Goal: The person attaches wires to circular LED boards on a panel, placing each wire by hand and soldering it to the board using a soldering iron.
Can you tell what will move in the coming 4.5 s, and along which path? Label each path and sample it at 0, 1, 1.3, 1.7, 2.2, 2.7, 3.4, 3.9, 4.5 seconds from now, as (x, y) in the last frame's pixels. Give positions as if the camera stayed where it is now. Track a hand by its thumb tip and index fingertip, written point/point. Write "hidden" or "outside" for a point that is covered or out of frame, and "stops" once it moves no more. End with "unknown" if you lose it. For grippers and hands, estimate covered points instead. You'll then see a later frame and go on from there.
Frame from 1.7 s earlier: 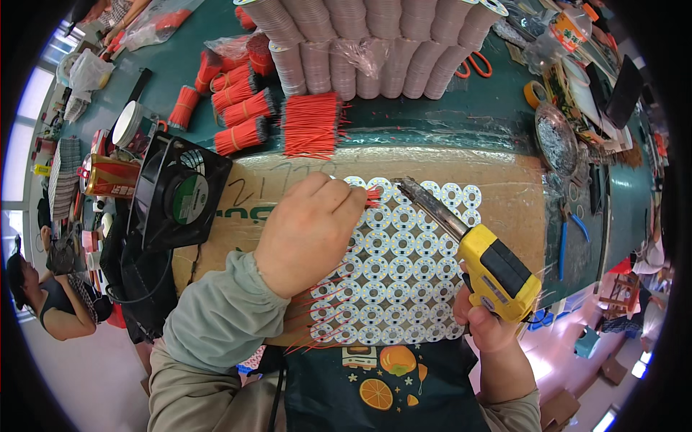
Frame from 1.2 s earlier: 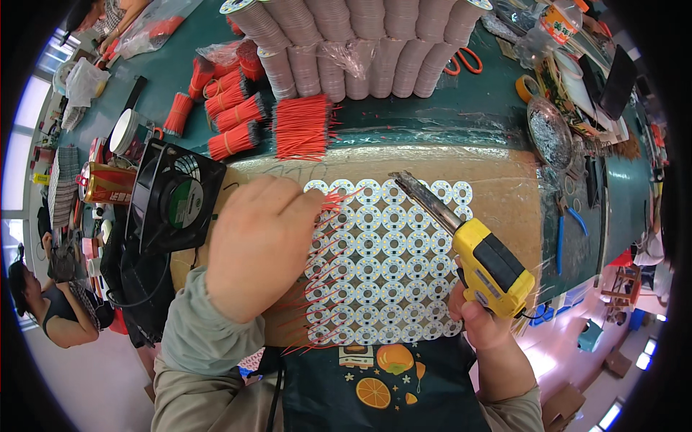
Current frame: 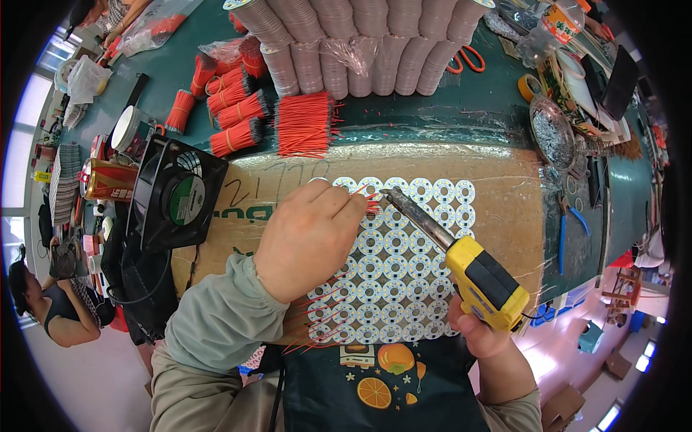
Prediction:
yellow soldering gun: (472, 267) (469, 265) (473, 264) (475, 263) (467, 285) (465, 283) (460, 286) (471, 286) (485, 287)
small bunch of red wires: (371, 205) (371, 206) (371, 206) (353, 209) (357, 224) (362, 225) (362, 225) (366, 228) (371, 231)
right hand: (453, 325)/(459, 272) (446, 318)/(450, 291) (448, 319)/(451, 288) (451, 317)/(451, 292) (442, 339)/(447, 321) (442, 337)/(445, 312) (438, 336)/(444, 325) (445, 340)/(447, 317) (466, 352)/(459, 302)

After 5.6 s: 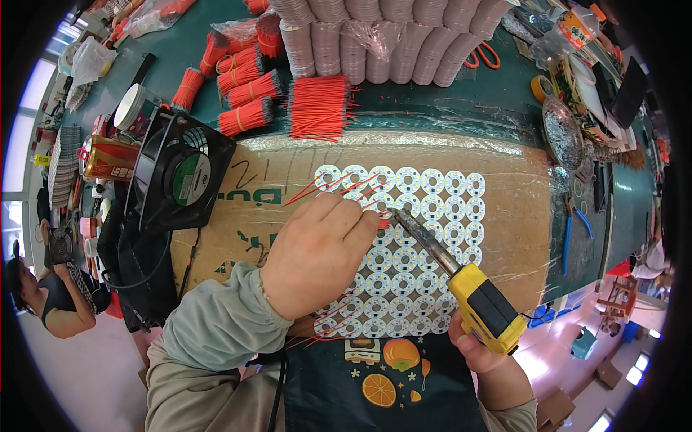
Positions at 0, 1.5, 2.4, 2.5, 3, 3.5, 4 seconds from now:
yellow soldering gun: (474, 291) (479, 290) (466, 310) (466, 311) (468, 305) (465, 304) (475, 306)
small bunch of red wires: (383, 220) (383, 221) (370, 241) stops
left hand: (351, 240)/(371, 220) (351, 240)/(371, 220) (337, 259)/(360, 238) (342, 257)/(360, 236) stops
right hand: (447, 340)/(455, 333) (452, 340)/(457, 323) (442, 366)/(445, 315) (440, 364)/(444, 317) (442, 351)/(452, 328) (445, 356)/(449, 328) (447, 355)/(455, 343)

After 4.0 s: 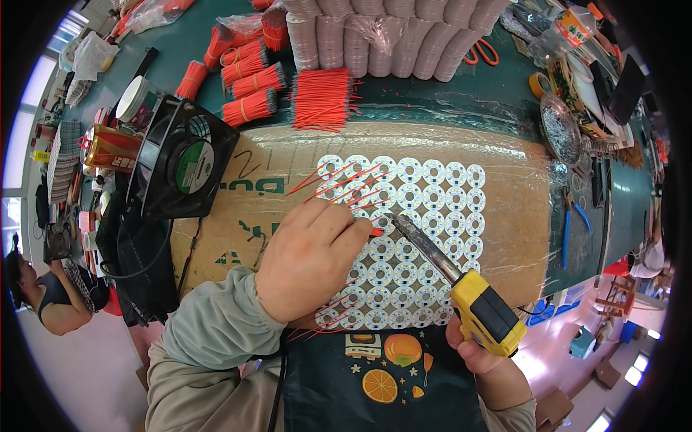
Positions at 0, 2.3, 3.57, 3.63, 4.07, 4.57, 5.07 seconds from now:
small bunch of red wires: (375, 231) (383, 218) stops
left hand: (345, 244)/(367, 226) (358, 233)/(374, 218) stops
right hand: (449, 347)/(456, 335) (445, 339)/(452, 329) (451, 340)/(458, 320) (451, 340)/(457, 321) (449, 340)/(455, 332) (452, 340)/(456, 327) (458, 342)/(458, 293)

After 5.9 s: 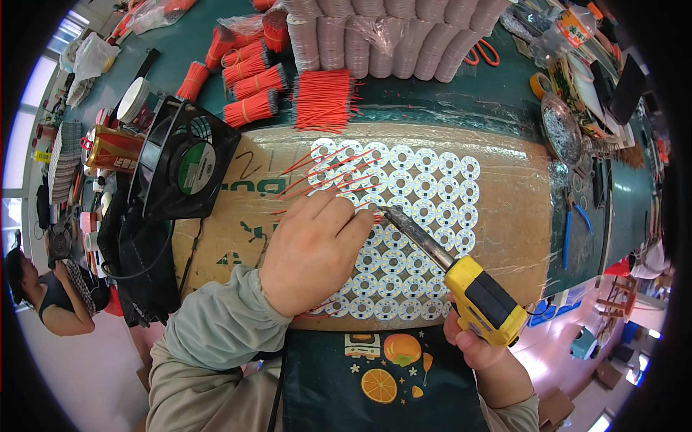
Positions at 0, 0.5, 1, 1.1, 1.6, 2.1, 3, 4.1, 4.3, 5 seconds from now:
yellow soldering gun: (471, 284) (472, 284) (470, 286) (470, 286) (479, 286) (478, 293) (463, 305) (473, 304) (478, 305) (467, 314)
small bunch of red wires: (377, 217) (378, 217) (377, 217) (378, 218) (375, 216) (374, 219) (367, 240) (369, 240) stops
left hand: (352, 233)/(367, 218) (352, 233)/(368, 219) (352, 234)/(367, 219) (352, 234)/(367, 218) (350, 232)/(366, 218) (347, 233)/(362, 217) (337, 253)/(357, 238) (340, 253)/(357, 239) (338, 254)/(357, 239) (342, 261)/(363, 246)
right hand: (448, 340)/(451, 289) (450, 340)/(452, 290) (444, 338)/(449, 305) (445, 340)/(450, 295) (449, 342)/(452, 290) (451, 355)/(450, 304) (439, 353)/(445, 337) (446, 350)/(452, 346) (454, 350)/(452, 339) (441, 358)/(448, 350)

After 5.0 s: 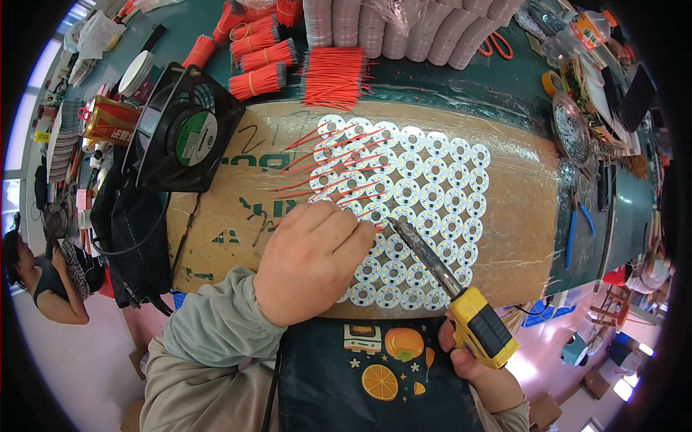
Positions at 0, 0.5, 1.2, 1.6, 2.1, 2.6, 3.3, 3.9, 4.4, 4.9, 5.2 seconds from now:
yellow soldering gun: (470, 309) (465, 309) (474, 315) (464, 323) (460, 320) (457, 318) (466, 324) stops
small bunch of red wires: (377, 229) (377, 228) (377, 229) (369, 247) (369, 244) (368, 244) (364, 246) (374, 252) stops
left hand: (346, 246)/(369, 230) (347, 244)/(367, 229) (348, 244)/(368, 229) (339, 261)/(362, 246) (339, 260)/(361, 245) (344, 265)/(359, 243) (340, 263)/(359, 247) (344, 271)/(367, 256) stops
right hand: (442, 353)/(449, 345) (438, 350)/(447, 348) (448, 358)/(450, 348) (439, 362)/(444, 352) (439, 362)/(439, 349) (434, 361)/(431, 338) (442, 364)/(449, 359) (443, 367)/(444, 352) (438, 366)/(436, 340) (441, 365)/(439, 347) (443, 366)/(449, 357)

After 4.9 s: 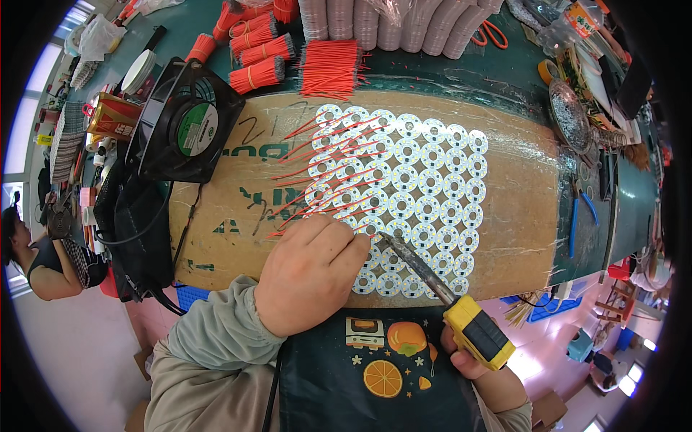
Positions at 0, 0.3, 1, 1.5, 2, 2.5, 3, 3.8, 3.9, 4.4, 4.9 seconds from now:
yellow soldering gun: (466, 315) (470, 316) (462, 326) (458, 325) (472, 325) (548, 263) (553, 230) (552, 230) (552, 230) (552, 228) hidden
small bunch of red wires: (372, 238) (372, 239) (361, 252) (360, 253) (361, 252) hidden hidden hidden hidden hidden hidden
small bunch of red wires: hidden hidden hidden hidden hidden hidden hidden (330, 84) (330, 84) (331, 82) (287, 123)
left hand: (344, 257)/(364, 243) (345, 257)/(365, 243) (337, 270)/(356, 254) (335, 270)/(354, 255) (335, 270)/(355, 255) (326, 209)/(331, 187) (315, 83)/(315, 71) (317, 92)/(315, 86) (316, 93)/(316, 87) (315, 93)/(317, 83) (259, 127)/(263, 118)
right hand: (444, 357)/(443, 339) (447, 357)/(452, 349) (445, 371)/(438, 338) (442, 365)/(448, 344) (449, 370)/(443, 338) (525, 320)/(515, 256) (544, 285)/(517, 233) stops

